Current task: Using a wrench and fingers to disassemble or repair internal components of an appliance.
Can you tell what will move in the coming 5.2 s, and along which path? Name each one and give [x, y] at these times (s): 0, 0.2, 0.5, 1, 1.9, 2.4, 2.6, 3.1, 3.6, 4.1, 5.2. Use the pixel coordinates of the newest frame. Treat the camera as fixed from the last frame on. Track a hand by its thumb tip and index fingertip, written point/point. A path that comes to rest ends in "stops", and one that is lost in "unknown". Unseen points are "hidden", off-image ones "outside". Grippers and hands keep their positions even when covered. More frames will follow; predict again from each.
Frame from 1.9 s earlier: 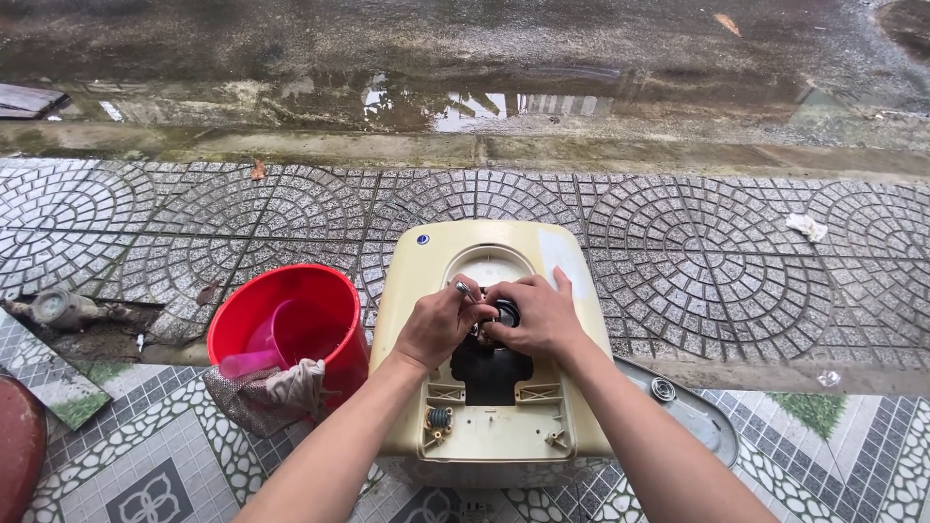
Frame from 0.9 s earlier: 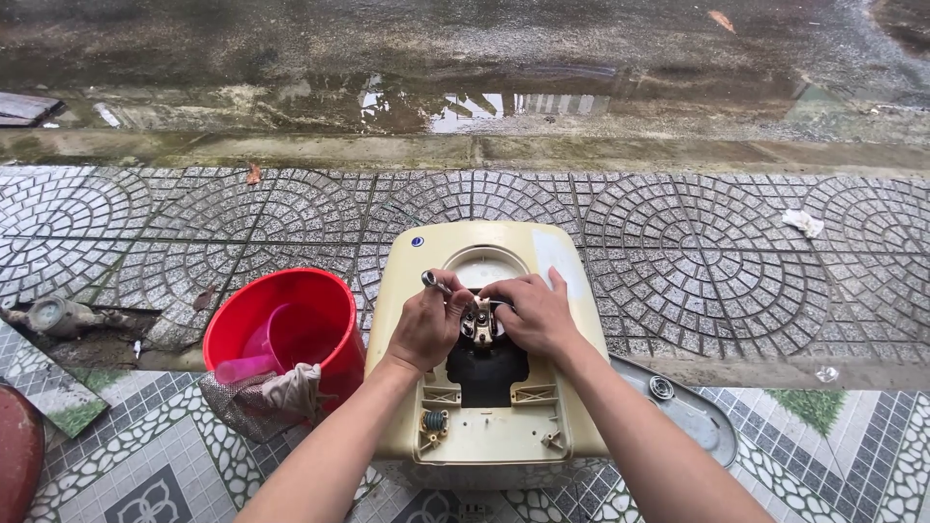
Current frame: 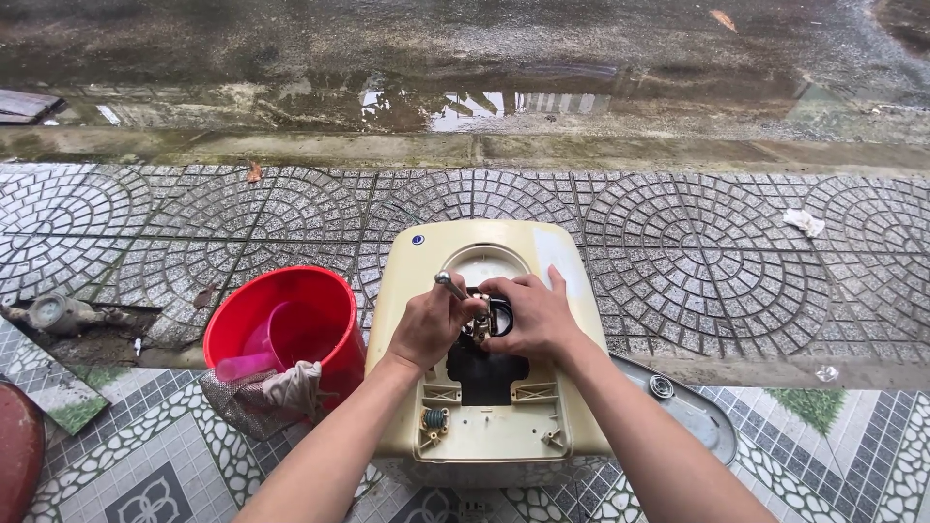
left hand: [483, 299]/[460, 296] [474, 293]/[458, 295] [474, 293]/[463, 297] [480, 299]/[469, 303] [465, 285]/[448, 288] stops
right hand: [481, 346]/[482, 289] [482, 347]/[482, 289] [483, 347]/[483, 292] [482, 348]/[483, 293] [476, 322]/[481, 307] [483, 313]/[483, 310] [484, 318]/[486, 310] [489, 315]/[484, 313] [487, 345]/[485, 292] [481, 330]/[481, 302] [486, 343]/[483, 289]

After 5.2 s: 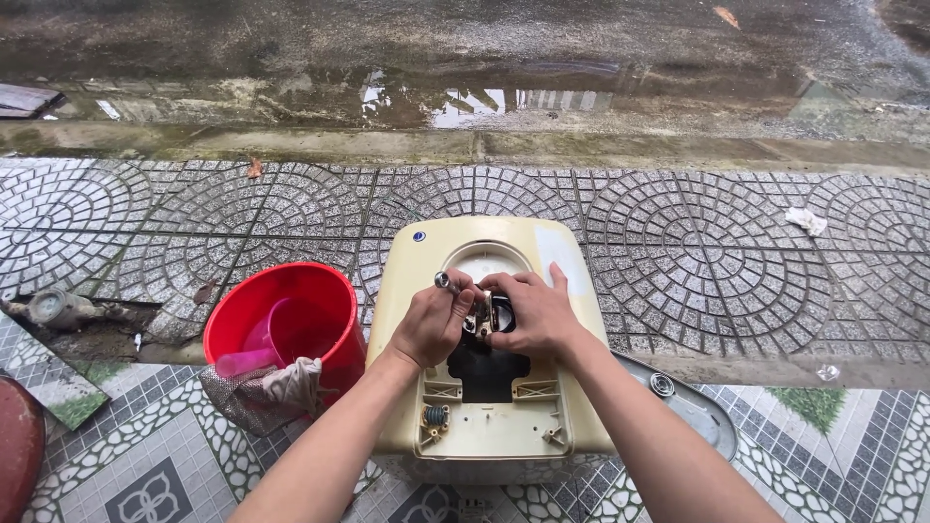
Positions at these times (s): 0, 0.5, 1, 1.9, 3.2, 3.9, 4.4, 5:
left hand: [470, 286]/[473, 294] [485, 299]/[483, 305] [478, 287]/[480, 297] [467, 286]/[458, 288] [483, 293]/[477, 296] [466, 286]/[462, 289] [469, 286]/[472, 294] [478, 293]/[479, 298]
right hand: [487, 340]/[484, 286] [484, 339]/[486, 287] [487, 339]/[486, 290] [479, 318]/[483, 308] [484, 343]/[486, 292] [482, 315]/[483, 310] [488, 338]/[487, 292] [482, 339]/[486, 293]

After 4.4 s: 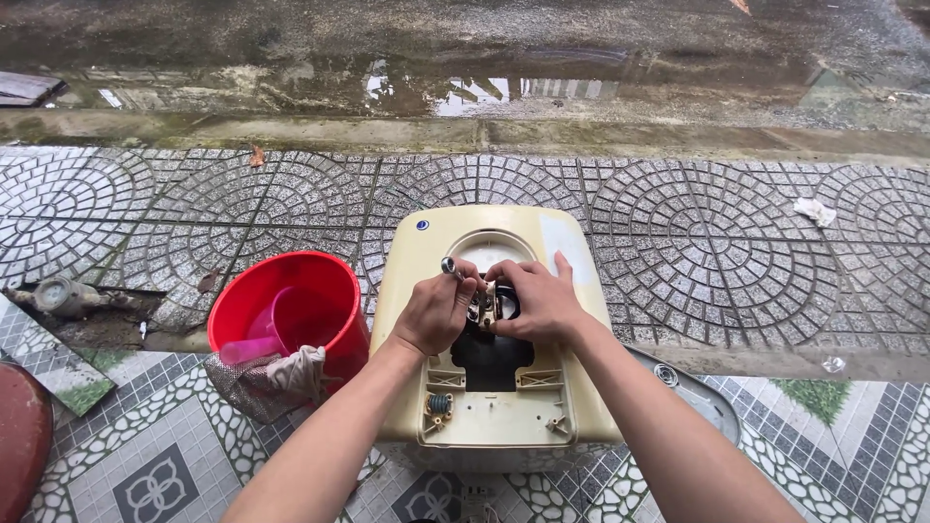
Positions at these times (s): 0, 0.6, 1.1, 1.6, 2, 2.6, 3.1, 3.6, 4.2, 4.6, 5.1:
silver combination wrench: [459, 279] [466, 284] [478, 288] [455, 274] [458, 277] [468, 282] [464, 282] [459, 279] [462, 280] [470, 287] [463, 283]
left hand: [473, 276]/[476, 283] [482, 282]/[482, 288] [492, 293]/[481, 291] [472, 272]/[463, 277] [472, 273]/[469, 279] [484, 283]/[486, 290] [488, 287]/[478, 286] [478, 279]/[469, 280] [476, 279]/[475, 284] [488, 287]/[486, 293] [481, 285]/[476, 284]
right hand: [492, 327]/[490, 282] [486, 328]/[489, 283] [484, 328]/[488, 286] [484, 304]/[488, 299] [492, 307]/[487, 295] [486, 331]/[490, 281] [480, 319]/[491, 290] [482, 302]/[488, 299] [483, 329]/[486, 284] [483, 330]/[489, 283] [483, 309]/[487, 297]

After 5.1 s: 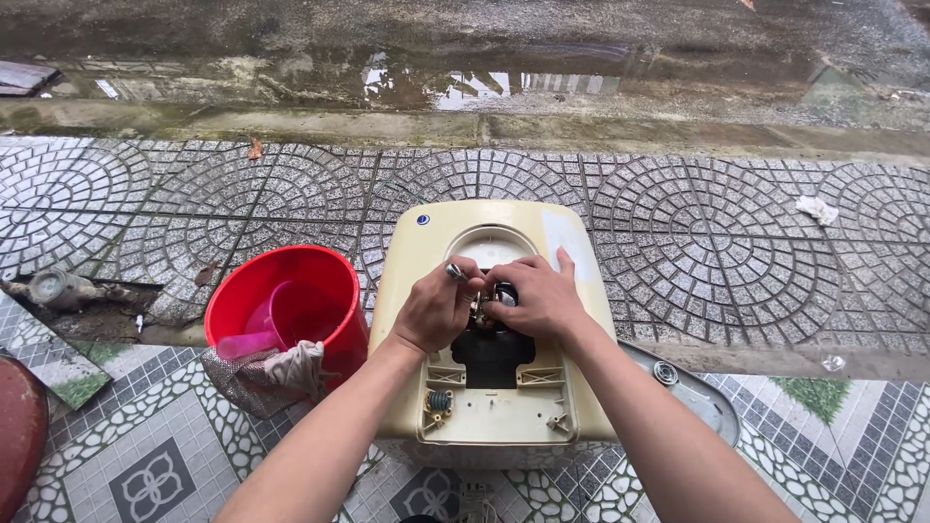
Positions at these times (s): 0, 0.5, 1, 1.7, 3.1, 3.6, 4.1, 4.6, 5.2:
right hand: [484, 305]/[488, 293] [484, 302]/[486, 295] [488, 322]/[492, 282] [485, 301]/[489, 293] [486, 310]/[491, 288] [488, 300]/[489, 297] [497, 300]/[493, 287] [503, 295]/[494, 287] [485, 301]/[489, 296]

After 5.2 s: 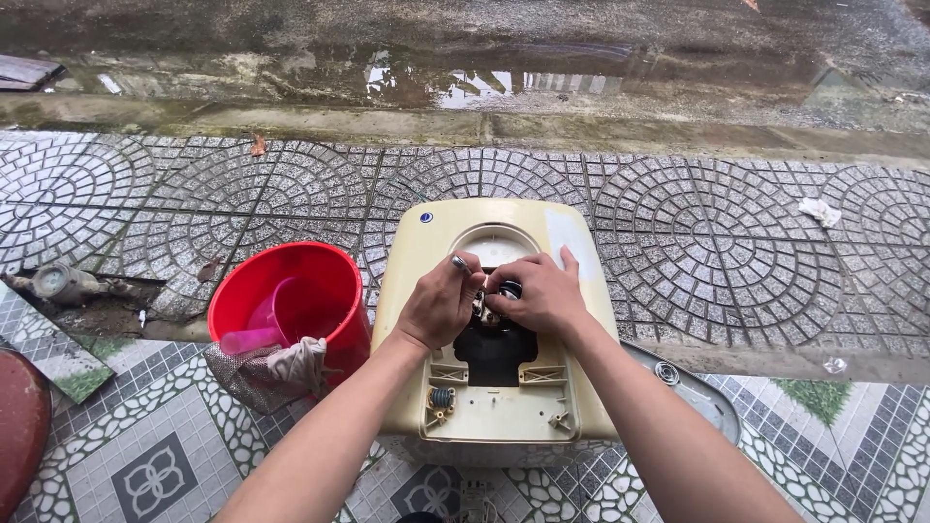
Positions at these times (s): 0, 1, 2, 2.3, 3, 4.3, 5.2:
silver combination wrench: [466, 272] [476, 280] [466, 274] [466, 274] [469, 277] [464, 269] [423, 247]
left hand: [484, 275]/[476, 276] [493, 283]/[490, 285] [485, 277]/[477, 277] [482, 276]/[477, 278] [484, 277]/[484, 283] [478, 271]/[474, 277] [424, 233]/[432, 246]
right hand: [487, 299]/[491, 294] [494, 316]/[493, 280] [487, 299]/[488, 294] [487, 300]/[491, 296] [490, 321]/[492, 283] [488, 296]/[490, 294] [489, 322]/[494, 274]

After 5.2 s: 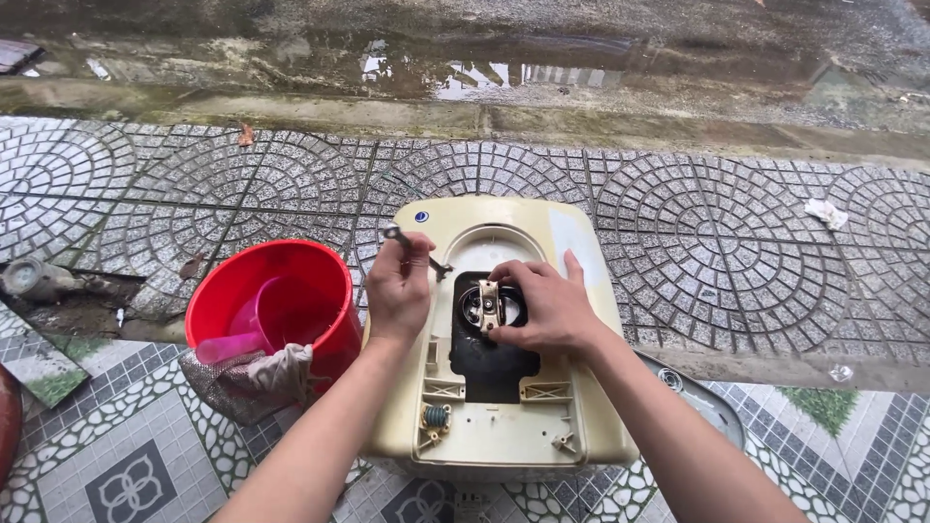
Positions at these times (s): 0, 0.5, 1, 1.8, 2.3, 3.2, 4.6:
silver combination wrench: [417, 251] [477, 244] [482, 242] [436, 257] [437, 259] [506, 278] [443, 274]
left hand: [418, 236]/[427, 250] [493, 232]/[479, 231] [492, 234]/[483, 237] [440, 235]/[436, 252] [448, 240]/[441, 253] [517, 293]/[511, 280] [451, 259]/[442, 266]
right hand: [488, 332]/[494, 280] [486, 333]/[497, 280] [487, 332]/[499, 283] [485, 309]/[487, 301] [495, 310]/[490, 291] [483, 335]/[505, 287] [488, 332]/[495, 279]

